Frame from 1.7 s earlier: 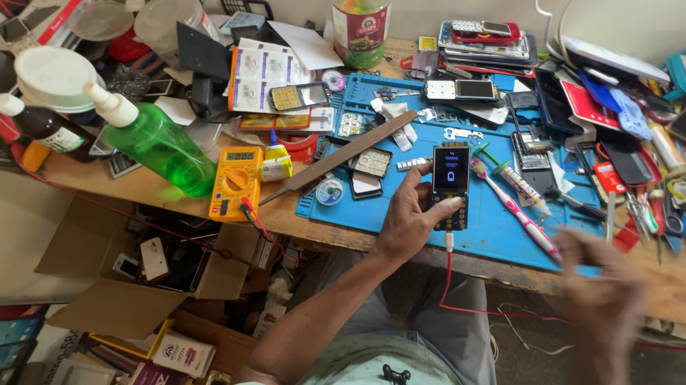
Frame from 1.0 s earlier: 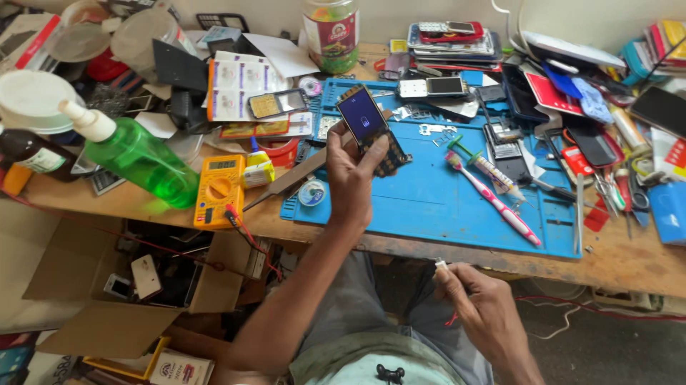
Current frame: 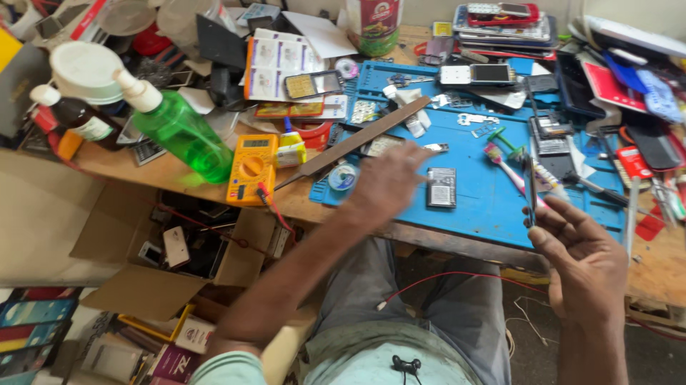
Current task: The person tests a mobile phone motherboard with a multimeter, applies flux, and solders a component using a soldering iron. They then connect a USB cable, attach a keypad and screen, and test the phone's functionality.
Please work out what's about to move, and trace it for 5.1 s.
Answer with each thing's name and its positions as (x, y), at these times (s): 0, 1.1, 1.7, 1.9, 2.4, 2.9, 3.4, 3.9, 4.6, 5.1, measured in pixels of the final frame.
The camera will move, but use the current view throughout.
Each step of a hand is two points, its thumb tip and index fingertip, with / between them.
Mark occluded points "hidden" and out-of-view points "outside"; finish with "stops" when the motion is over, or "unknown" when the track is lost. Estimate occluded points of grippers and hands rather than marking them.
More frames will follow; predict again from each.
phone motherboard with screen: (532, 192) (683, 255) (540, 176) (488, 175) (469, 183) (465, 188) (454, 190) (329, 219) stops
left hand: (423, 178)/(430, 151) (540, 137)/(539, 125) (509, 219)/(524, 207) (453, 182)/(475, 164) (433, 173)/(482, 163) (446, 174)/(470, 154) (445, 177)/(464, 170) (317, 217)/(328, 199) (319, 213)/(334, 192) (308, 213)/(334, 191)
right hand: (535, 235)/(549, 200) outside/(684, 267) (524, 217)/(541, 185) (485, 216)/(514, 186) (473, 223)/(498, 188) (488, 215)/(491, 197) (481, 216)/(471, 209) (396, 178)/(398, 169) (389, 171)/(382, 158) (387, 166)/(372, 150)

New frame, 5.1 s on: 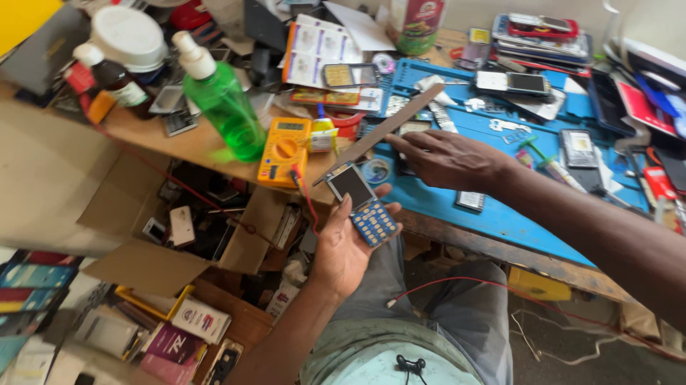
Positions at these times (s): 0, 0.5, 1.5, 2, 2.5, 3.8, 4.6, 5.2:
phone motherboard with screen: (362, 205) (367, 201) (468, 186) (480, 191) (512, 222) (520, 223) stops
black phone inner frame: hidden (433, 159) (477, 173) (465, 175) (412, 175) (412, 175) (414, 173) (408, 176)
left hand: (342, 198)/(367, 180) (337, 191)/(376, 186) (477, 181)/(475, 157) (476, 190)/(470, 155) (493, 238)/(506, 184) (506, 247)/(523, 218) (480, 231)/(499, 202) (494, 226)/(514, 195)
right hand: (417, 162)/(405, 144) (454, 158)/(449, 146) (489, 192)/(484, 170) (467, 203)/(471, 182) (521, 237)/(557, 207) (561, 246)/(566, 236) (592, 259)/(598, 248) (625, 224)/(629, 205)

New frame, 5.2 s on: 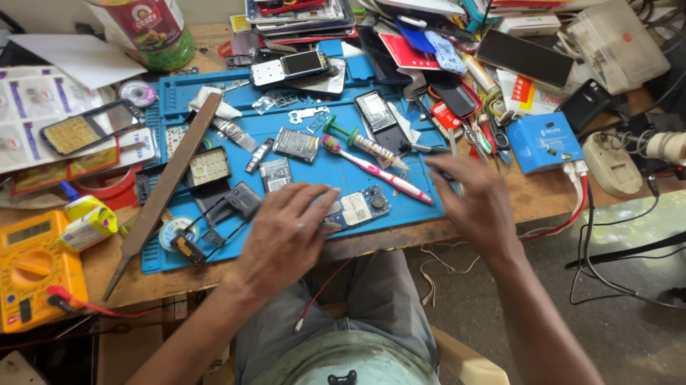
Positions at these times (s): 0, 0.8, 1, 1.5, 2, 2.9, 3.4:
flux syringe with green plunger: (370, 147) (446, 144) (430, 140) (415, 141) (399, 136) stops
left hand: (332, 226)/(334, 189) (354, 227)/(377, 200) stops
right hand: (430, 172)/(426, 155) (424, 166)/(502, 111) (413, 165)/(476, 105) (401, 167)/(450, 97) (390, 162)/(422, 89) (389, 162)/(419, 86) (390, 160)/(417, 85)

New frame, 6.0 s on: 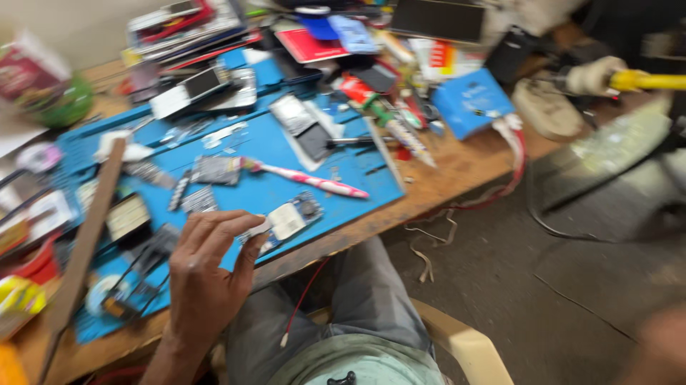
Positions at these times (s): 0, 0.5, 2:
yellow soldering iron: (638, 81) (437, 197) (333, 253)
flat metal blade strip: (151, 174) hidden (210, 227)
left hand: (260, 237)/(255, 219) (207, 205)/(201, 191) (192, 244)/(177, 251)

